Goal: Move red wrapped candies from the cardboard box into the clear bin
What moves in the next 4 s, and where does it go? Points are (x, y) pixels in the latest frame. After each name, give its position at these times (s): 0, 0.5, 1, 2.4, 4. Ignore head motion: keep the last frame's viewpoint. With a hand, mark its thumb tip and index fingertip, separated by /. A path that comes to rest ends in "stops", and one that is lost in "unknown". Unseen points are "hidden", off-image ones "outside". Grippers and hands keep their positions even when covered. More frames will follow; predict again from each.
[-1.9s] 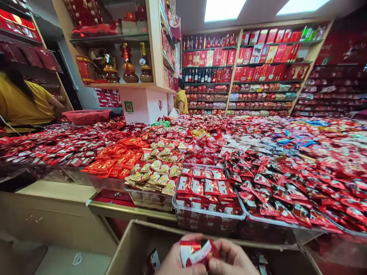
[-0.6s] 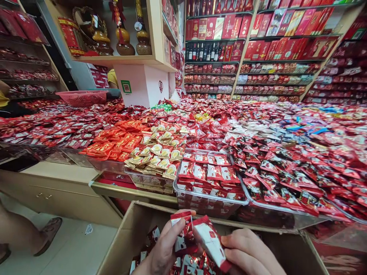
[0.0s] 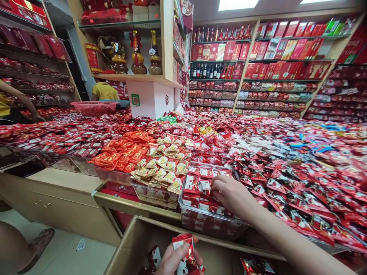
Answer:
red and white wrapped candy: (186, 254) (188, 255) (200, 262) (224, 177) hidden
left hand: (186, 242)/(194, 242) (188, 246)/(196, 241) (199, 251)/(211, 227) outside (206, 221)/(222, 216)
right hand: (214, 188)/(213, 193) (209, 190)/(210, 193) (208, 272)/(208, 268) (223, 170)/(224, 172) (233, 259)/(226, 252)

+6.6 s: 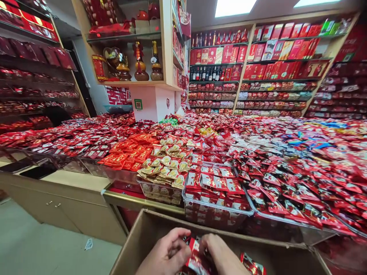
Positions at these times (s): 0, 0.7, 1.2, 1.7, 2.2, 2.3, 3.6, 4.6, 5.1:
red and white wrapped candy: (196, 255) (212, 221) (219, 229) (215, 226) (202, 176) (196, 177) hidden hidden hidden
left hand: (189, 248)/(190, 235) (208, 214)/(201, 201) (208, 236)/(220, 223) (207, 230)/(199, 208) (154, 210)/(154, 206) (154, 212)/(155, 208) (153, 216)/(156, 213) (153, 217)/(156, 213) (154, 218)/(158, 216)
right hand: outside/(196, 254) (224, 223)/(223, 222) (232, 221)/(225, 214) (221, 233)/(226, 226) (206, 175)/(209, 174) (201, 175)/(204, 174) (197, 164)/(199, 163) (202, 207)/(203, 215) unknown

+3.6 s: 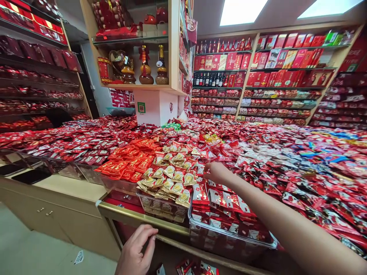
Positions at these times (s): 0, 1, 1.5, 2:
right hand: (203, 175)/(206, 174) (218, 240)/(219, 252) unknown

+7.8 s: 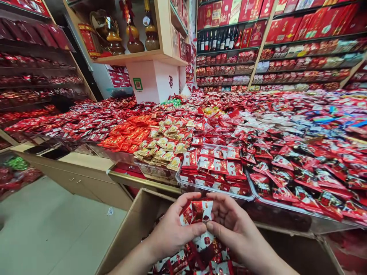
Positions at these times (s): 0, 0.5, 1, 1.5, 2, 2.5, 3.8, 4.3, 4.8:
red and white wrapped candy: (188, 215) (192, 213) (179, 212) (185, 208) (193, 194) (178, 183) (222, 149) hidden hidden
red and white wrapped candy: (201, 212) (201, 215) (203, 212) (206, 219) (207, 210) (196, 219) hidden (207, 196) (211, 191)
left hand: (206, 225)/(202, 197) (200, 221)/(208, 204) (194, 213)/(188, 194) (195, 208)/(194, 200) (195, 192)/(198, 190) (173, 175)/(175, 172) (225, 152)/(222, 149) (214, 170)/(219, 173) (198, 178)/(202, 175)
right hand: (208, 220)/(207, 198) (212, 228)/(208, 202) (210, 211)/(213, 214) (200, 235)/(200, 211) (203, 227)/(204, 214) (203, 223)/(205, 217) unknown

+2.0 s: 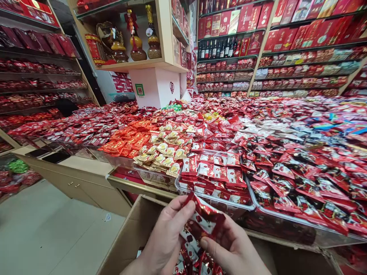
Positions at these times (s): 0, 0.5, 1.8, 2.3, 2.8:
red and white wrapped candy: (192, 203) (177, 191) (222, 155) hidden hidden
red and white wrapped candy: (206, 219) (195, 229) hidden (207, 204) (211, 199)
left hand: (194, 202)/(197, 199) (172, 183)/(174, 180) (225, 159)/(222, 155) (214, 179)/(219, 181) (198, 186)/(202, 183)

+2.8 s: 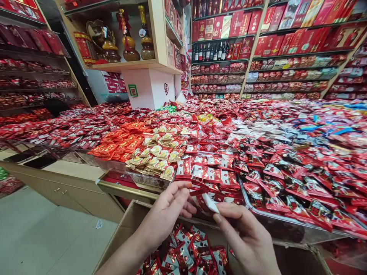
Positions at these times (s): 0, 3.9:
red and white wrapped candy: (206, 202) (230, 178)
left hand: (192, 191)/(197, 187) (185, 267)/(186, 260)
right hand: (218, 219)/(216, 214) (195, 269)/(185, 244)

